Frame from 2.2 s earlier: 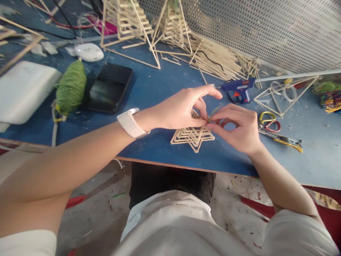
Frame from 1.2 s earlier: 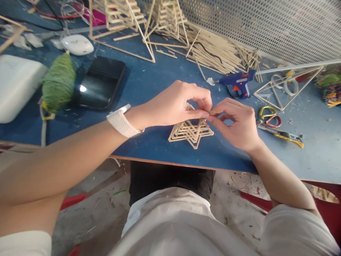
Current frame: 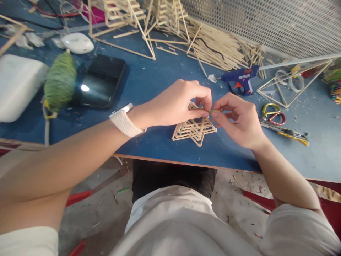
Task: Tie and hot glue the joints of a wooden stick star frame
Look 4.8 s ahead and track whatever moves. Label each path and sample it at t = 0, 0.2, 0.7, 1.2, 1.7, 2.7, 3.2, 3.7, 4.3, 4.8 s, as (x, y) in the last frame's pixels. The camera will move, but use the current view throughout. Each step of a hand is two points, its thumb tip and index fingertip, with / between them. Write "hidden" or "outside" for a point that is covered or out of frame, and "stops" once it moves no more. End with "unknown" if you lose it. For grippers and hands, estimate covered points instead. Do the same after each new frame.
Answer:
short piece of green twine: (212, 112) (212, 111) (212, 111) (211, 110) (210, 109) (209, 113) (207, 113) (207, 113) (206, 111) (202, 110)
left hand: (208, 113)/(205, 112) (207, 113)/(206, 112) (210, 113)/(204, 112) (213, 112)/(205, 112) (212, 111)/(205, 111) (206, 113)/(206, 113) (203, 113)/(204, 113) (202, 112)/(204, 113) (204, 113)/(205, 113) (199, 112)/(203, 111)
right hand: (210, 114)/(213, 114) (210, 114)/(213, 115) (209, 115)/(210, 108) (202, 121)/(210, 113) (201, 118)/(212, 113) (209, 110)/(209, 108) (205, 117)/(208, 110) (204, 120)/(208, 110) (203, 118)/(211, 113) (206, 118)/(213, 112)

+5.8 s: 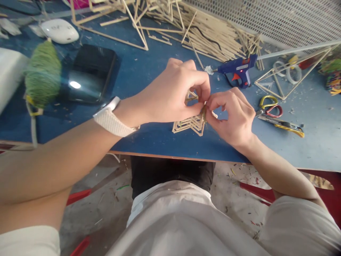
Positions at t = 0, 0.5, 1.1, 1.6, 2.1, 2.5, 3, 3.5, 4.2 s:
left hand: (201, 106)/(202, 104) (203, 97)/(210, 96) (211, 55)/(206, 52) (187, 89)/(194, 98) (194, 86)/(196, 95) (202, 99)/(201, 106) (202, 100)/(201, 106) (205, 103)/(199, 105) (204, 105)/(201, 106)
right hand: (205, 110)/(207, 111) (210, 113)/(211, 113) (210, 113)/(206, 114) (213, 109)/(207, 111) (212, 107)/(207, 111) (210, 106)/(207, 110) (209, 107)/(207, 111) (210, 108)/(204, 108) (205, 114)/(200, 113)

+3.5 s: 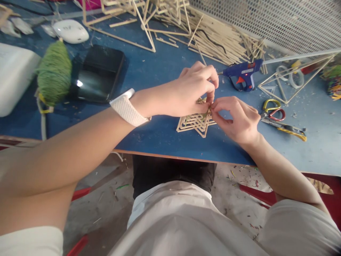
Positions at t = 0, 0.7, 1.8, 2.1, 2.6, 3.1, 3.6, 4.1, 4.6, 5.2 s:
wooden stick star frame: (196, 114) (194, 115) (195, 114) (195, 114) (199, 118) (199, 120) stops
short piece of green twine: (208, 110) (207, 110) (207, 108) (206, 109) (210, 110) (212, 117) (213, 117) (216, 115) stops
left hand: (211, 106)/(205, 107) (210, 107)/(207, 108) (210, 105)/(209, 106) (210, 106)/(207, 107) (209, 107)/(207, 106) (211, 110)/(209, 109) (209, 108)/(209, 109) (216, 107)/(214, 111) (217, 105)/(217, 111) (217, 109)/(213, 114)
right hand: (216, 111)/(211, 110) (211, 116)/(206, 115) (211, 117)/(204, 113) (209, 117)/(203, 117) (212, 121)/(209, 122) (217, 125)/(214, 127) (219, 127)/(215, 126) (222, 120)/(220, 115) (222, 120)/(219, 115) (220, 122)/(218, 120)

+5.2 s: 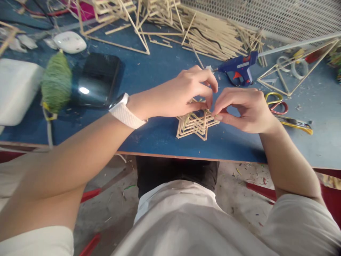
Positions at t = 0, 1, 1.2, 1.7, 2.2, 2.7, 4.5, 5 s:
left hand: (211, 106)/(208, 111) (209, 97)/(212, 104) (202, 85)/(210, 93) (195, 110)/(207, 116) (183, 100)/(197, 98) (189, 103)/(189, 109) unknown
right hand: (214, 119)/(212, 116) (215, 111)/(215, 109) (220, 114)/(224, 110) (225, 117)/(225, 116) (211, 125)/(214, 113) (210, 125)/(213, 114) (198, 105)/(195, 109) (202, 101)/(195, 109)

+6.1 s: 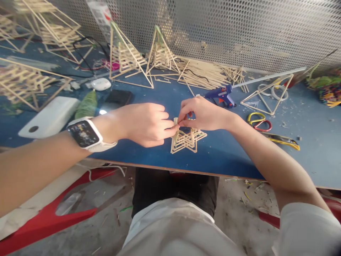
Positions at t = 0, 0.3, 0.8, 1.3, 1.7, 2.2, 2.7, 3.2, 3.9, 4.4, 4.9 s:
left hand: (165, 135)/(176, 129) (165, 133)/(175, 132) (169, 136)/(175, 131) (162, 123)/(168, 122) (168, 125)/(174, 126) (168, 126)/(174, 127) (168, 126)/(174, 128) (168, 127)/(174, 129) (169, 133)/(180, 128) (169, 132)/(181, 126) (170, 133)/(183, 123)
right hand: (182, 123)/(180, 126) (183, 122)/(180, 126) (184, 124)/(184, 127) (182, 122)/(184, 129) (180, 121)/(181, 124) (180, 121)/(186, 129) (178, 123)/(185, 128) (180, 122)/(184, 127) (200, 122)/(199, 121) (197, 135)/(194, 125) (196, 141)/(193, 129)

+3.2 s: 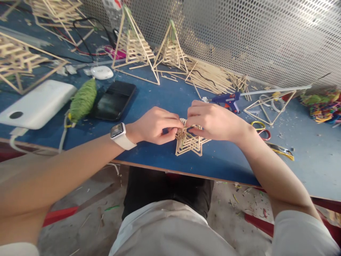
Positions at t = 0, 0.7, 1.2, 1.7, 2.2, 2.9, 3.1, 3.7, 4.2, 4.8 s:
wooden stick star frame: (190, 137) (191, 137) (191, 138) (191, 137) (191, 138) (187, 132) (190, 133) (195, 127) stops
left hand: (176, 129)/(181, 131) (177, 135)/(189, 131) (177, 133)/(190, 129) (178, 135)/(192, 126) (180, 142)/(195, 126) (179, 137)/(195, 111) (188, 135)/(187, 129) (191, 122)/(194, 125) (192, 122)/(195, 122) (195, 122)/(193, 126)
right hand: (190, 125)/(193, 131) (210, 127)/(209, 126) (205, 140)/(203, 129) (203, 145)/(201, 133) (204, 147)/(203, 135) (192, 147)/(203, 133) (230, 122)/(242, 125) (229, 108)/(234, 101) unknown

